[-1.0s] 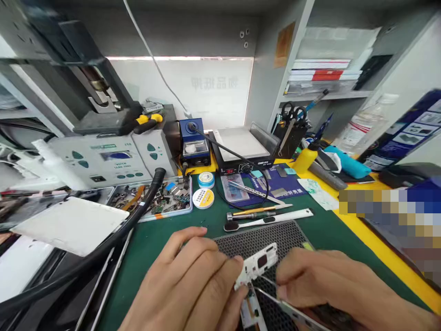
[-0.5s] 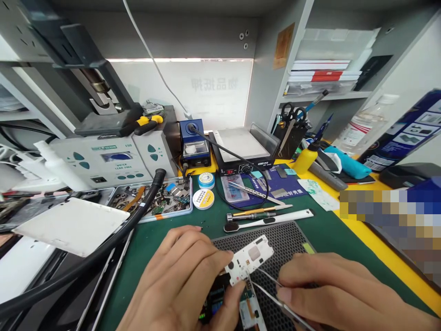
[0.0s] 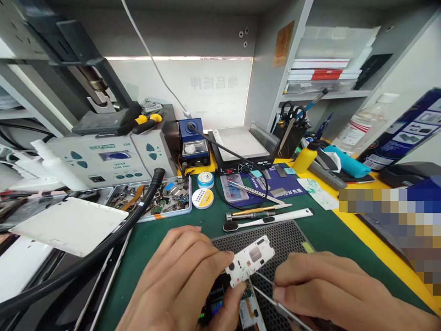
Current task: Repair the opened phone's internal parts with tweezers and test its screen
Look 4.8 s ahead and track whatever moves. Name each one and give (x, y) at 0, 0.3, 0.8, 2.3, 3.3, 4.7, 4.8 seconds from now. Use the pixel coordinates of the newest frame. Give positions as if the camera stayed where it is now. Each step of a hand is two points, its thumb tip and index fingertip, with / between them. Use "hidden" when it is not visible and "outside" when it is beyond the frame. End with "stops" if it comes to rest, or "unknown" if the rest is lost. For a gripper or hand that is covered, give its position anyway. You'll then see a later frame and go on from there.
metal tweezers: (289, 313) (289, 312) (330, 293) (292, 306) (348, 303) (307, 215) (301, 213)
white phone speaker module: (250, 259) (250, 259) (248, 254) (260, 263) (255, 293) (222, 273) (215, 282)
left hand: (226, 266)/(239, 261) (224, 269)/(236, 266) (224, 271)/(234, 266) (230, 267)/(242, 270) (263, 300)/(254, 269) (208, 262)/(195, 284) (212, 262)/(200, 278)
right hand: (268, 322)/(270, 305) outside/(268, 296) (278, 289)/(280, 283) (294, 274)/(291, 286) (279, 307)/(295, 318) (273, 224)/(287, 229) (270, 217)/(285, 227)

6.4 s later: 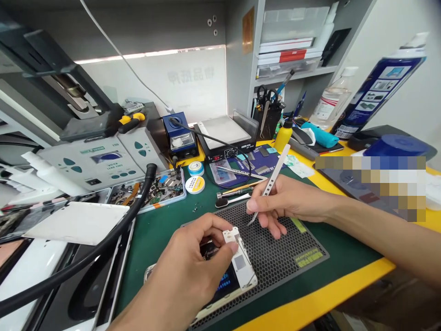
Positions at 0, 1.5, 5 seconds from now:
white phone speaker module: (239, 258) (206, 276) hidden
opened white phone: (219, 287) (214, 278) (203, 256)
left hand: (243, 237)/(236, 238) (207, 317)/(209, 242) (190, 255)/(201, 249)
right hand: (248, 212)/(257, 214) (243, 199)/(247, 211) unknown

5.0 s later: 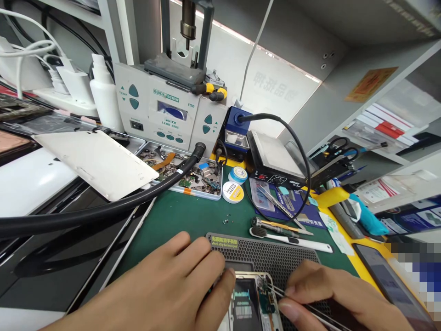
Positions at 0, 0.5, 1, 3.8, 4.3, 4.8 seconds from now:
left hand: (222, 290)/(227, 282) (218, 293)/(228, 282) (217, 292)/(228, 279) (219, 301)/(225, 284) (220, 306)/(227, 281) (224, 320)/(233, 275)

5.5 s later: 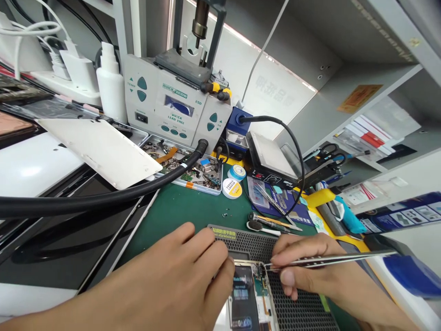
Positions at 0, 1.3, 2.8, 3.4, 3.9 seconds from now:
metal tweezers: (331, 260) (319, 252) (337, 263) (352, 296) (352, 300)
opened white phone: (241, 299) (240, 310) (241, 308) stops
left hand: (221, 318)/(230, 267) outside/(227, 275) (214, 292)/(231, 275) (226, 285)/(222, 277) (226, 287)/(228, 270)
right hand: (279, 278)/(273, 270) (278, 279)/(271, 269) (270, 265)/(269, 269) (271, 277)/(267, 284) (268, 277)/(267, 290)

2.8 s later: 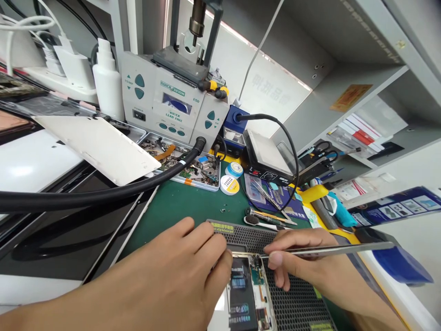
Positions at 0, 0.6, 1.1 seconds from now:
metal tweezers: (327, 251) (341, 280) (340, 284)
left hand: (213, 282)/(229, 266) (224, 274)/(220, 268) (224, 277)/(227, 262)
right hand: (266, 256)/(265, 260) (267, 266)/(263, 273) (264, 267)/(264, 278)

